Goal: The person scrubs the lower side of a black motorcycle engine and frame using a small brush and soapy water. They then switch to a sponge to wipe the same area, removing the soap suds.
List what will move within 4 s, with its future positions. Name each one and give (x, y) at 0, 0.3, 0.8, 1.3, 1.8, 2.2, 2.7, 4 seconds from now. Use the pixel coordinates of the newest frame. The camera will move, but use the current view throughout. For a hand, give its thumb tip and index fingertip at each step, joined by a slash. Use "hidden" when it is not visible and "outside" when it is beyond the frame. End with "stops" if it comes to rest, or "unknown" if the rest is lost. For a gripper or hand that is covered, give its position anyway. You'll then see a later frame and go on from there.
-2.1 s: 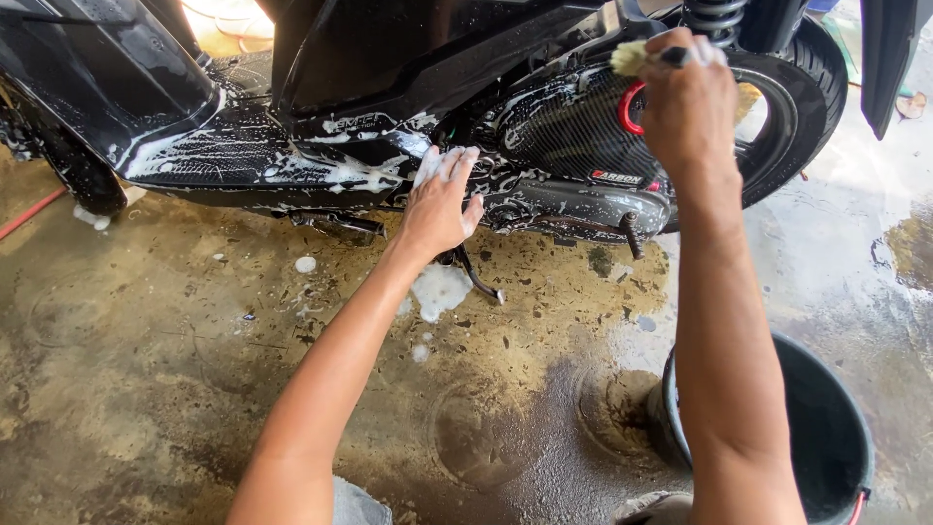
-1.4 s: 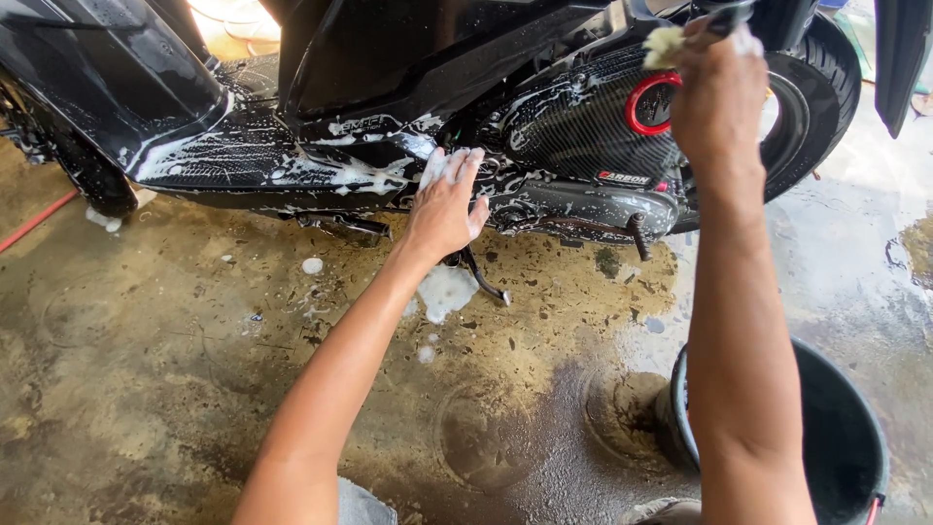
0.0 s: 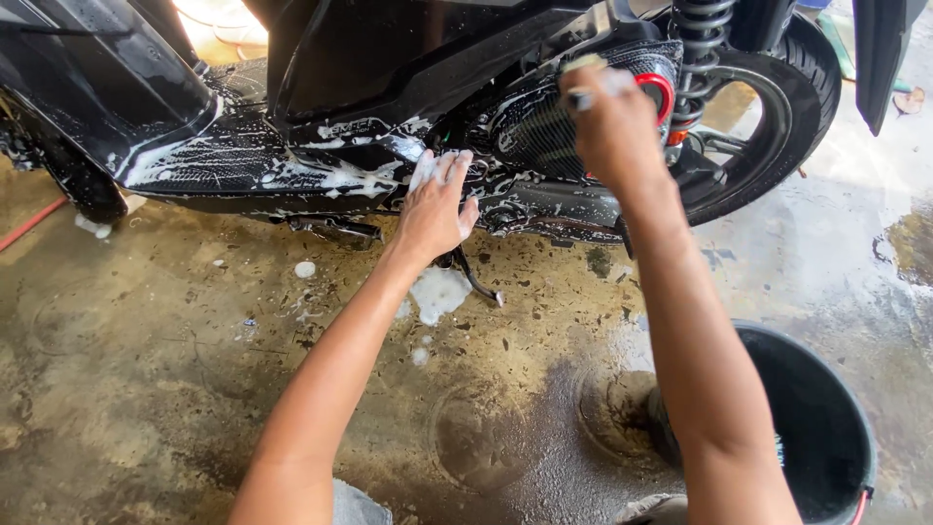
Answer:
small round brush with black-tipped wooden handle: (582, 82) (557, 97) (599, 80) (570, 135) (498, 144) (496, 129) (504, 164) (554, 197)
left hand: (473, 200)/(465, 150) (471, 199)/(465, 150) (469, 198)/(463, 150) (468, 195)/(467, 152) (458, 187)/(458, 156) (459, 200)/(456, 154) stops
right hand: (592, 98)/(571, 80) (557, 109)/(549, 96) (591, 78)/(590, 70) (557, 130)/(554, 117) (492, 150)/(489, 132) (485, 131)/(482, 116) (504, 172)/(496, 152) (552, 192)/(551, 179)

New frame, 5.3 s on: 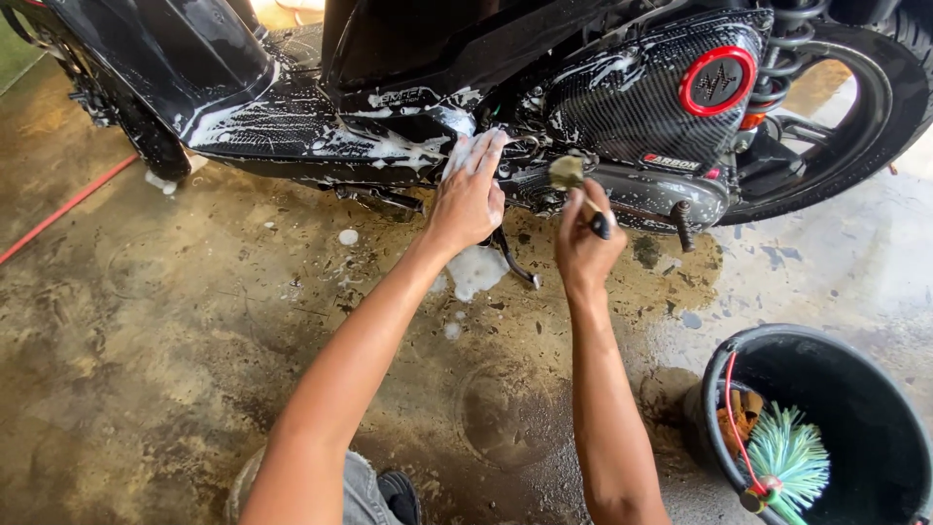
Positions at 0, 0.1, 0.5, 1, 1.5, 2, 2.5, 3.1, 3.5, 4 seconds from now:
small round brush with black-tipped wooden handle: (582, 195) (575, 193) (592, 192) (607, 192) (564, 195) (535, 205) (558, 198) (545, 197) (573, 199) (591, 192)
right hand: (579, 192)/(581, 180) (573, 191)/(571, 178) (590, 184)/(595, 170) (607, 181)/(607, 167) (557, 197)/(552, 181) (532, 207)/(528, 196) (552, 198)/(547, 180) (536, 202)/(534, 181) (572, 197)/(576, 182) (591, 191)/(593, 176)

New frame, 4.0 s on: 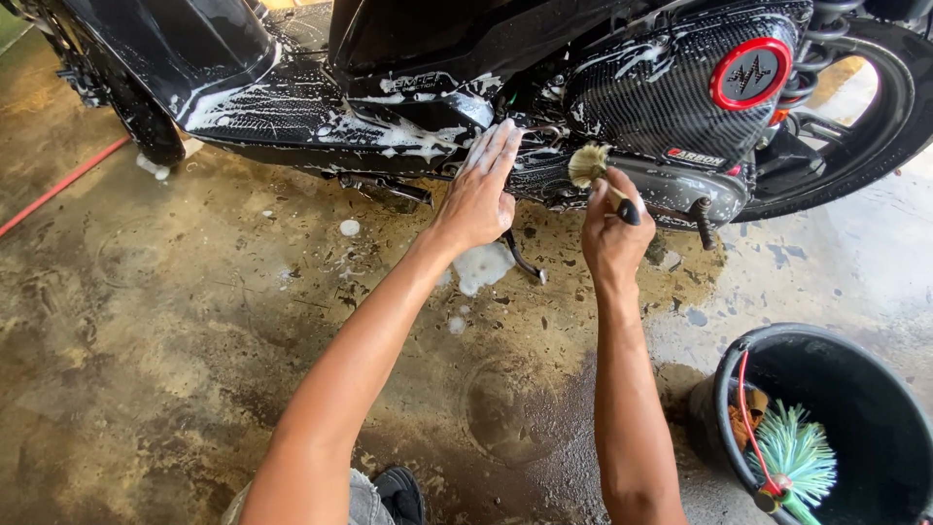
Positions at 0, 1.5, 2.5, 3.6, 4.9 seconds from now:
small round brush with black-tipped wooden handle: (606, 185) (590, 190) (583, 191) (539, 194) (559, 189)
left hand: (500, 192)/(515, 129) (491, 196)/(469, 116) stops
right hand: (606, 184)/(608, 169) (587, 187)/(589, 175) (580, 187)/(578, 173) (531, 199)/(529, 177) (539, 184)/(551, 176)

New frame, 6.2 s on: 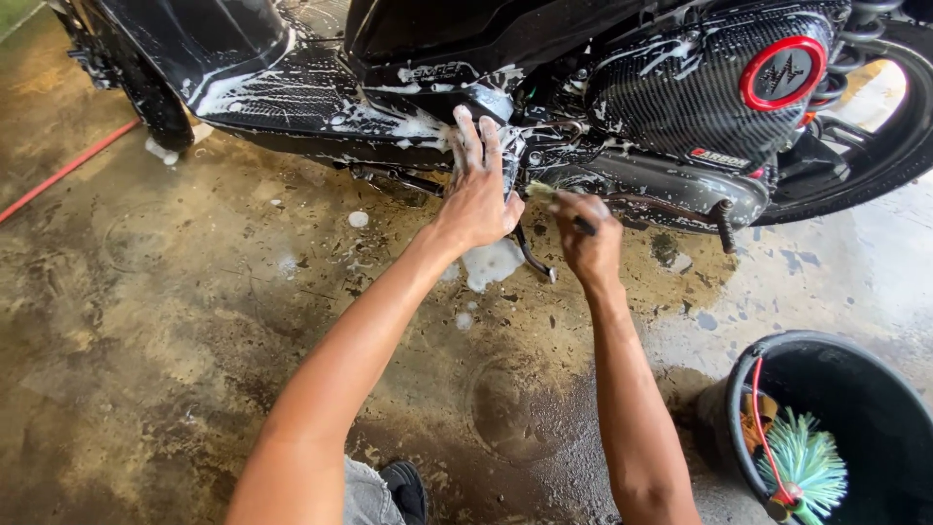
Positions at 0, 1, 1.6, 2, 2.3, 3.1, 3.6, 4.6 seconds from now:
small round brush with black-tipped wooden handle: (561, 206) (602, 184) (599, 182) (609, 181) (621, 191) (596, 229) (668, 225) (639, 185)
right hand: (552, 208)/(552, 201) (591, 182)/(587, 193) (590, 179)/(590, 196) (604, 182)/(601, 178) (612, 177)/(609, 177) (582, 230)/(585, 213) (668, 213)/(672, 202) (636, 180)/(639, 166)

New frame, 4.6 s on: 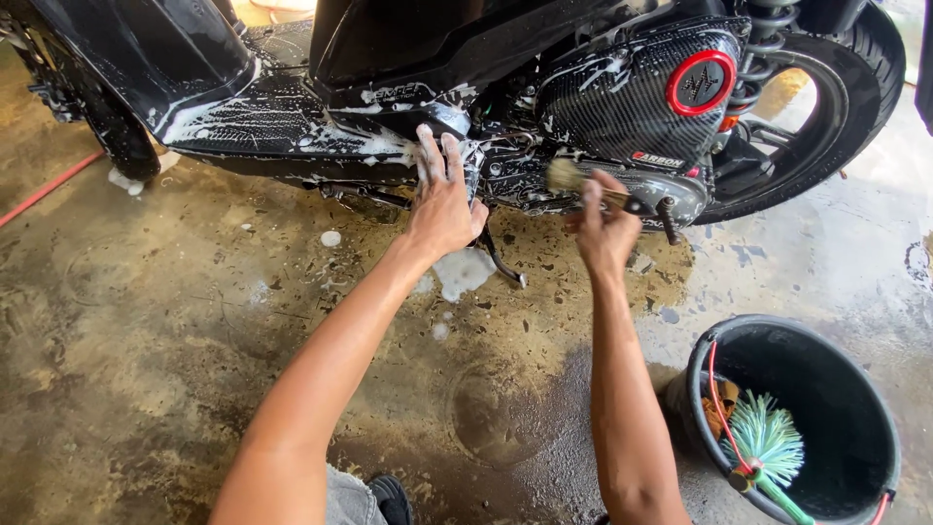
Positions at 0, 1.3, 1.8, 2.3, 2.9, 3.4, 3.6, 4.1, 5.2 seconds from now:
small round brush with black-tipped wooden handle: (593, 188) (635, 203) (576, 190) (543, 179) (550, 176) (537, 189) (552, 186) (514, 196) (542, 173)
right hand: (590, 184)/(592, 172) (636, 194)/(639, 178) (572, 184)/(565, 169) (531, 168)/(524, 152) (540, 169)/(538, 153) (531, 186)/(523, 171) (543, 191)/(540, 174) (505, 196)/(499, 178) (535, 167)/(535, 154)

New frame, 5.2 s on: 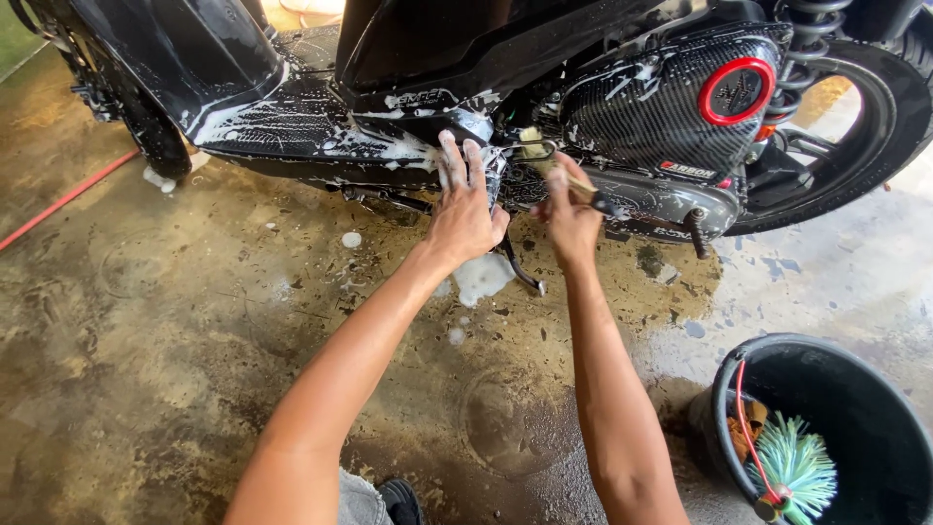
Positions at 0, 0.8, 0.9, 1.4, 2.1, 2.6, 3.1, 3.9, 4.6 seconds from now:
small round brush with black-tipped wooden handle: (564, 176) (552, 190) (548, 193) (549, 194) (555, 194) (533, 200) (563, 188) (584, 193) (584, 192)
left hand: (494, 210)/(470, 140) (497, 207)/(472, 138) (507, 202)/(475, 136) (500, 194)/(468, 121) (501, 194)/(467, 119) (501, 194)/(469, 118) (502, 191)/(465, 118) (502, 194)/(470, 116) (491, 181)/(468, 116)
right hand: (557, 170)/(557, 157) (542, 178)/(550, 160) (536, 181)/(545, 162) (539, 177)/(548, 160) (546, 180)/(558, 162) (520, 189)/(528, 169) (549, 174)/(555, 159) (571, 177)/(573, 160) (575, 187)/(576, 176)

